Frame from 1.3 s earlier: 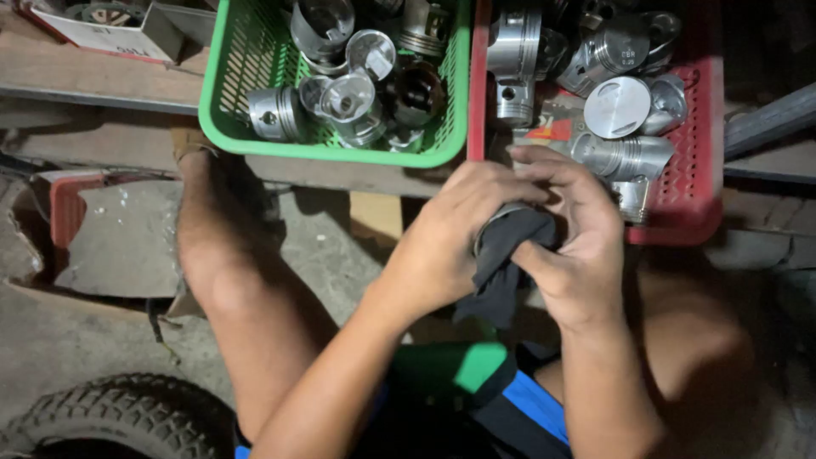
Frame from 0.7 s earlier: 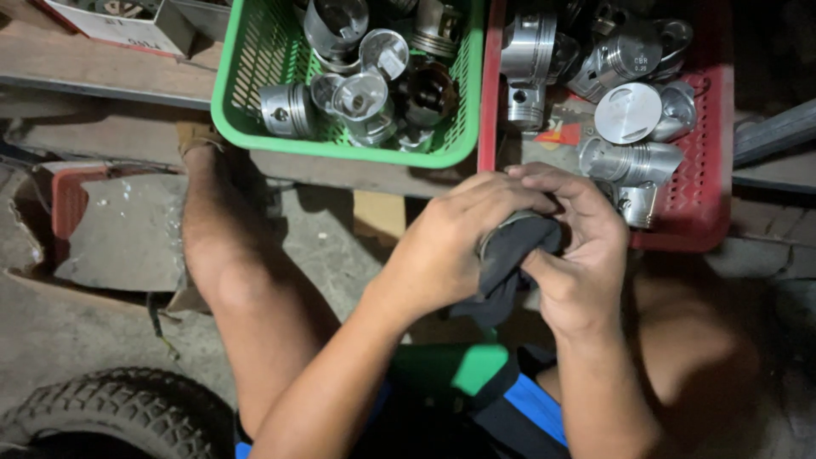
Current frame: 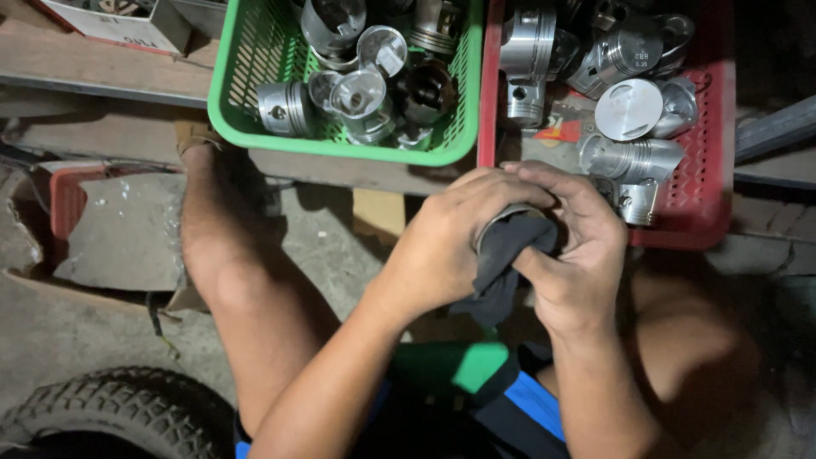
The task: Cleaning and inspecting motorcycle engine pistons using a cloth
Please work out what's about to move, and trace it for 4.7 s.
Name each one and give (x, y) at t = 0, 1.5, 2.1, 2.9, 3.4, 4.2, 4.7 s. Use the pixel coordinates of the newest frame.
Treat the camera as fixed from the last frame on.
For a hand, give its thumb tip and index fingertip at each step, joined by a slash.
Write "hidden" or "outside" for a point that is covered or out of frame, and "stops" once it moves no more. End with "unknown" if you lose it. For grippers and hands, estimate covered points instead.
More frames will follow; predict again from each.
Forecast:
stained metal piston: (502, 223) (504, 241) (517, 234) (521, 231) (517, 236) (521, 228) (515, 226)
dark gray cloth: (506, 263) (519, 269) (527, 268) (530, 261) (519, 275) (618, 257) (539, 257)
left hand: (533, 250)/(544, 202) (509, 251)/(545, 186) (498, 258)/(542, 194) (528, 239)/(544, 186) (518, 242)/(548, 193) (548, 279)/(538, 184) (525, 258)/(531, 177)
right hand: (503, 247)/(525, 175) (543, 238)/(582, 241) (536, 257)/(566, 243) (539, 229)/(559, 233) (532, 254)/(554, 262) (705, 232)/(664, 192) (548, 237)/(564, 231)

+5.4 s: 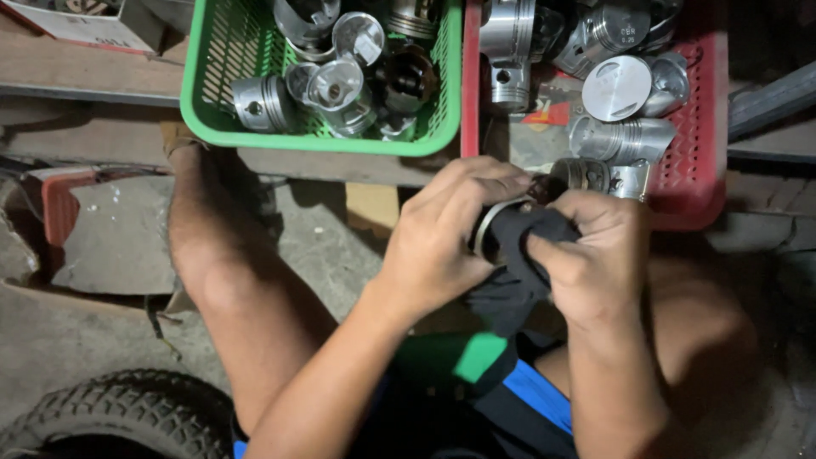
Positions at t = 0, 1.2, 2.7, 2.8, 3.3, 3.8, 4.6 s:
dark gray cloth: (520, 265) (552, 256) (522, 264) (516, 275) (524, 255) (523, 267) (572, 247)
left hand: (520, 234)/(516, 185) (523, 269)/(533, 180) (519, 246)/(524, 184) (515, 247)/(525, 184) (516, 245)/(521, 185) (517, 248)/(524, 189) (544, 271)/(537, 178)
right hand: (537, 238)/(541, 247) (575, 232)/(609, 258) (539, 242)/(541, 242) (532, 258)/(541, 260) (534, 232)/(544, 241) (529, 256)/(543, 260) (596, 228)/(604, 221)

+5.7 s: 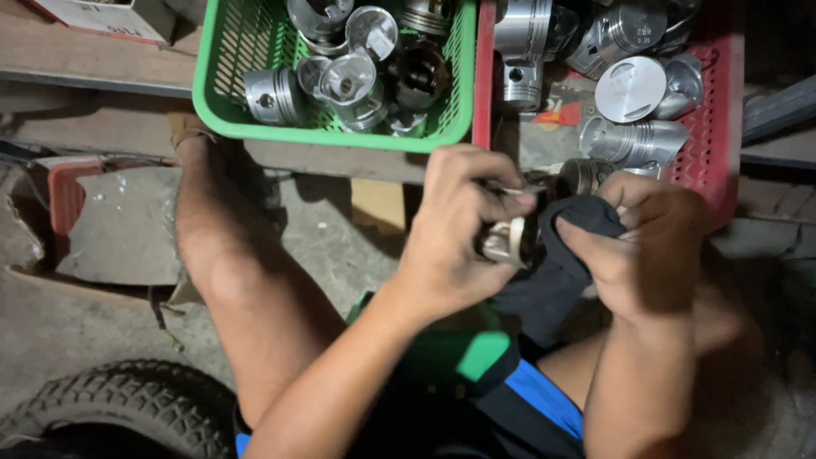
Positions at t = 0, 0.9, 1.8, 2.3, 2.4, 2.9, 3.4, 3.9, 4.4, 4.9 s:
stained metal piston: (513, 231) (515, 205) (517, 189) (535, 200) (534, 196) (521, 214) (524, 187) (537, 193) (517, 170) (526, 182)
dark gray cloth: (556, 268) (578, 248) (564, 229) (573, 238) (559, 252) (578, 245) (507, 265) (552, 264) (519, 245) (523, 255)
left hand: (523, 232)/(520, 207) (551, 245)/(500, 164) (479, 175)/(513, 118) (500, 199)/(532, 135) (505, 197)/(525, 130) (496, 247)/(527, 178) (476, 188)/(519, 131) (493, 187)/(531, 152) (484, 176)/(485, 169) (504, 189)/(509, 130)
right hand: (571, 224)/(594, 241) (603, 219)/(581, 198) (563, 196)/(560, 171) (571, 193)/(547, 149) (552, 211)/(542, 149) (567, 231)/(550, 167) (496, 213)/(566, 123) (571, 222)/(564, 155) (501, 234)/(549, 143) (505, 231)/(572, 153)

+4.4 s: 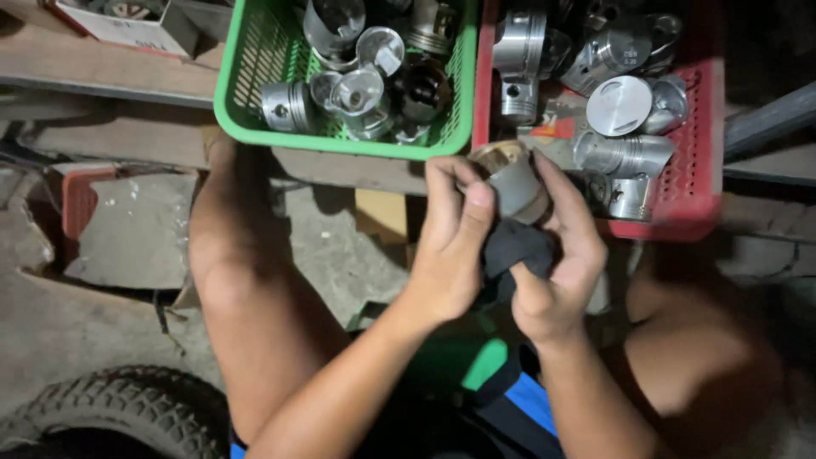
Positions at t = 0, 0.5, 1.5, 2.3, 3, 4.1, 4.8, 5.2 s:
stained metal piston: (511, 185) (520, 196) (529, 200) (531, 205) (519, 198) (519, 194) (538, 193) (535, 194)
dark gray cloth: (514, 255) (518, 265) (523, 266) (520, 284) (518, 273) (524, 271) (559, 266) (554, 265)
left hand: (480, 190)/(482, 184) (498, 202)/(504, 148) (500, 211)/(491, 162) (487, 221)/(494, 168) (486, 210)/(476, 167) (488, 211)/(470, 168) (527, 240)/(521, 137) (525, 242)/(521, 150)
right hand: (496, 244)/(541, 160) (501, 242)/(562, 170) (503, 199)/(578, 184) (521, 226)/(580, 195) (508, 211)/(560, 208) (519, 210)/(564, 177) (581, 223)/(583, 156) (546, 268)/(586, 169)

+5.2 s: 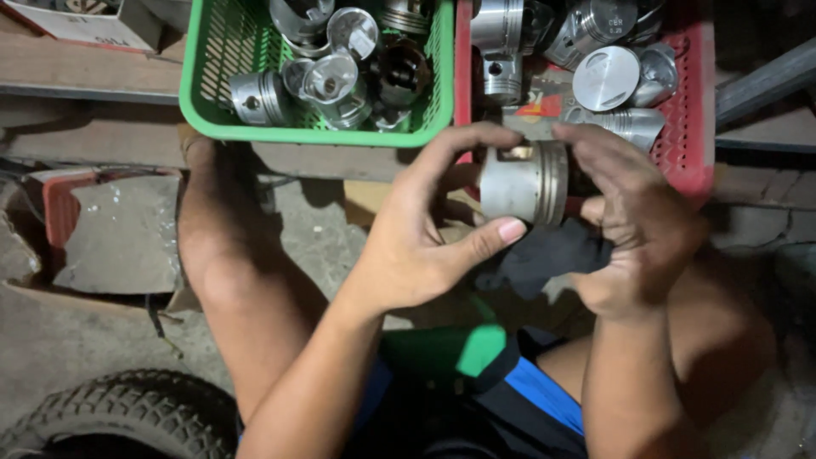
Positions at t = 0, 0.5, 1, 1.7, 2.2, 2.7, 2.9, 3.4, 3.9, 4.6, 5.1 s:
stained metal piston: (524, 184) (529, 166) (519, 162) (518, 164) (513, 164) (521, 166) (524, 164) (524, 166) (523, 169) (522, 171) (511, 172)
dark gray cloth: (546, 258) (548, 233) stops
left hand: (514, 235)/(507, 138) (507, 197)/(468, 185) (534, 210)/(495, 140) (519, 196)/(494, 125) (536, 217)/(472, 152) (507, 188)/(485, 141) (498, 182)/(486, 138) (485, 165)/(486, 138) (480, 161)/(487, 138) (481, 160)/(488, 129) (493, 189)/(481, 133)
right hand: (538, 260)/(577, 155) (576, 205)/(571, 129) (554, 202)/(540, 143) (552, 193)/(532, 146) (543, 199)/(525, 133) (564, 187)/(547, 126) (561, 185)/(541, 122) (564, 188)/(553, 132) (570, 191)/(560, 138) (563, 190)/(560, 140) (553, 192)/(556, 147)

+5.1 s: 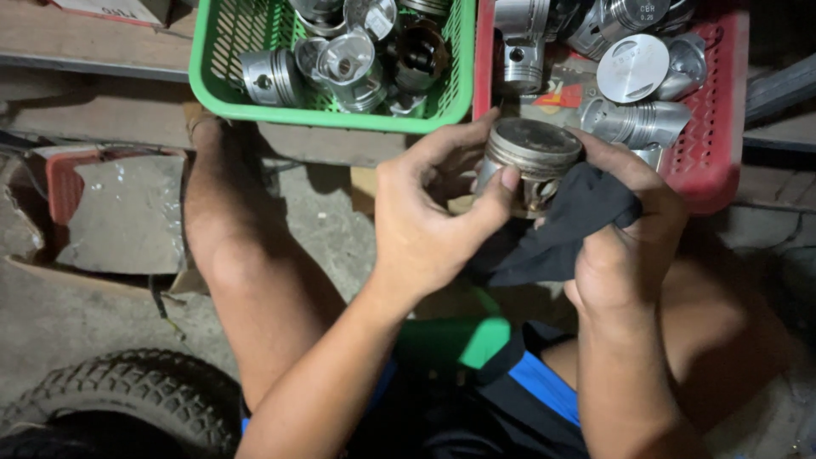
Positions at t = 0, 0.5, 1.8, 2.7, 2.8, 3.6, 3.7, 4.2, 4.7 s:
stained metal piston: (528, 167) (526, 166) (516, 164) (532, 194) (533, 195) (538, 199) (542, 196) (569, 208) (567, 215)
dark gray cloth: (566, 227) (566, 227) (534, 249) (515, 261) (515, 262) (516, 266) (520, 265) (526, 270) (526, 271)
left hand: (509, 185)/(499, 125) (503, 185)/(494, 126) (495, 183)/(491, 119) (493, 198)/(508, 138) (489, 197)/(507, 141) (498, 186)/(513, 146) (493, 190)/(514, 143) (515, 203)/(540, 165) (526, 223)/(539, 179)
right hand: (570, 190)/(575, 143) (568, 186)/(572, 143) (564, 288)/(557, 114) (513, 208)/(551, 157) (515, 212)/(552, 158) (529, 214)/(564, 156) (531, 211)/(568, 153) (601, 193)/(592, 165) (566, 199)/(582, 167)

